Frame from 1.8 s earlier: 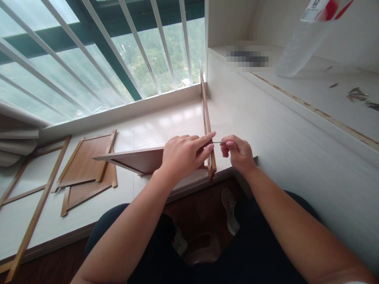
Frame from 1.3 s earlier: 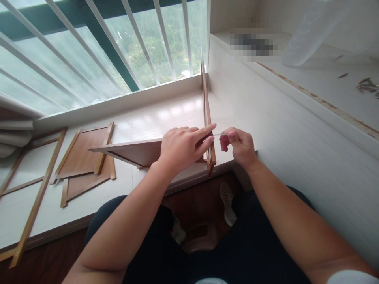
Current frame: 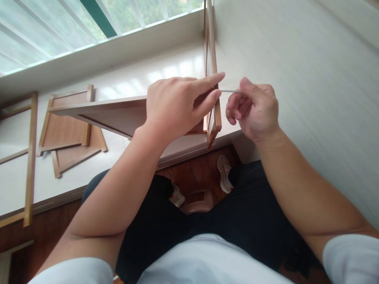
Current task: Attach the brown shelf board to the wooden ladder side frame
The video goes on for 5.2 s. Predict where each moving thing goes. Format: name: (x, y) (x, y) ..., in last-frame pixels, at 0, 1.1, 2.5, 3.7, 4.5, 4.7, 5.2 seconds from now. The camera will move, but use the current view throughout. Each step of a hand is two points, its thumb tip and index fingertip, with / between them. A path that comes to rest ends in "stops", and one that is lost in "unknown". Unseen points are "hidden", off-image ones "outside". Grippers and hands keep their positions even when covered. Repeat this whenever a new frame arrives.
left hand: (220, 90)/(213, 79) (220, 91)/(217, 79) (223, 91)/(220, 78) (226, 92)/(215, 79) (220, 93)/(219, 77) stops
right hand: (260, 65)/(229, 108) (249, 64)/(243, 102) (243, 86)/(236, 98) (257, 72)/(237, 105) (265, 69)/(234, 109) (267, 68)/(235, 109) (273, 78)/(234, 109)

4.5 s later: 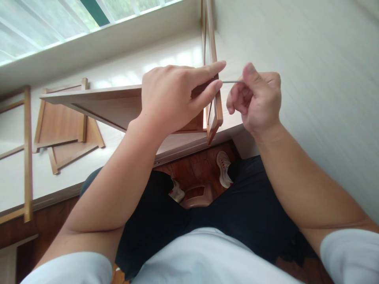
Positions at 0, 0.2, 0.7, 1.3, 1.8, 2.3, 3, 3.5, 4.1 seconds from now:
brown shelf board: (127, 106) (128, 105) (127, 106) (127, 106) (118, 102) (125, 104) stops
wooden ladder side frame: (211, 56) (211, 56) (211, 57) (211, 57) (212, 61) (212, 64) stops
left hand: (219, 82)/(219, 65) (219, 82)/(219, 66) (219, 82)/(222, 66) (220, 82)/(222, 67) (204, 97)/(219, 68) (209, 91)/(206, 91) (206, 91)/(205, 89) stops
right hand: (268, 53)/(233, 101) (270, 52)/(235, 101) (277, 63)/(234, 100) (247, 71)/(233, 99) (242, 76)/(233, 98) (243, 76)/(233, 99) (243, 76)/(232, 95) (241, 80)/(233, 94) (245, 87)/(225, 90)

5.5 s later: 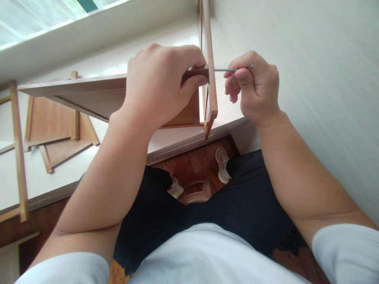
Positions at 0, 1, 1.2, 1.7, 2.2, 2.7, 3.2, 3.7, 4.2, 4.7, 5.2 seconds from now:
metal hex key: (232, 69) (231, 70) (235, 70) (221, 91) (219, 100) (216, 108) (214, 115) (219, 111) (218, 117) (218, 123) (239, 129)
brown shelf board: (114, 95) (115, 96) (115, 96) (114, 95) (109, 98) (105, 103) (147, 108) stops
left hand: (202, 79)/(203, 75) (202, 79)/(205, 77) (202, 79)/(204, 77) (201, 80)/(202, 78) (199, 82)/(199, 78) (196, 74)/(190, 62) unknown
right hand: (240, 68)/(226, 80) (244, 65)/(229, 85) (253, 61)/(235, 77) (213, 96)/(222, 110) (210, 111)/(216, 118) (210, 111)/(215, 120) (214, 106)/(219, 118) (223, 102)/(227, 114) (222, 111)/(225, 120) (221, 117)/(228, 123) (247, 124)/(240, 134)

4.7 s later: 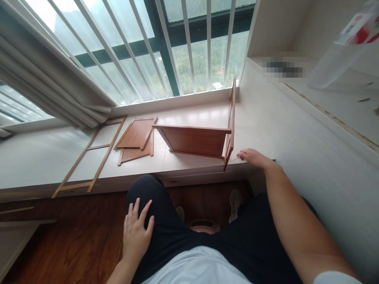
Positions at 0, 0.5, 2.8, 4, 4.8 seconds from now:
metal hex key: (237, 159) (252, 166) hidden hidden hidden
left hand: (150, 214)/(150, 201) (154, 203)/(158, 195) (191, 193)/(187, 197) (189, 195)/(187, 199) (188, 195)/(187, 199)
right hand: (239, 155)/(244, 160) (257, 163)/(253, 170) unknown

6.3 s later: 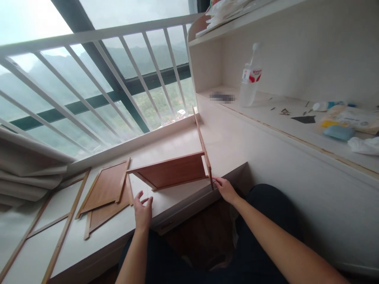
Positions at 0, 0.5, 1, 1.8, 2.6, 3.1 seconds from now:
brown shelf board: (172, 171) (167, 172) (161, 185) stops
wooden ladder side frame: (203, 147) (200, 149) (198, 153) stops
left hand: (151, 196)/(143, 191) (157, 189)/(150, 184) (150, 198)/(142, 193) (185, 216)/(184, 215) (203, 196)/(202, 193) (203, 194)/(202, 193)
right hand: (215, 182)/(210, 177) (211, 185)/(206, 177) (209, 200)/(204, 191) (210, 194)/(209, 194) (206, 191)/(209, 194) (208, 189)/(209, 192)

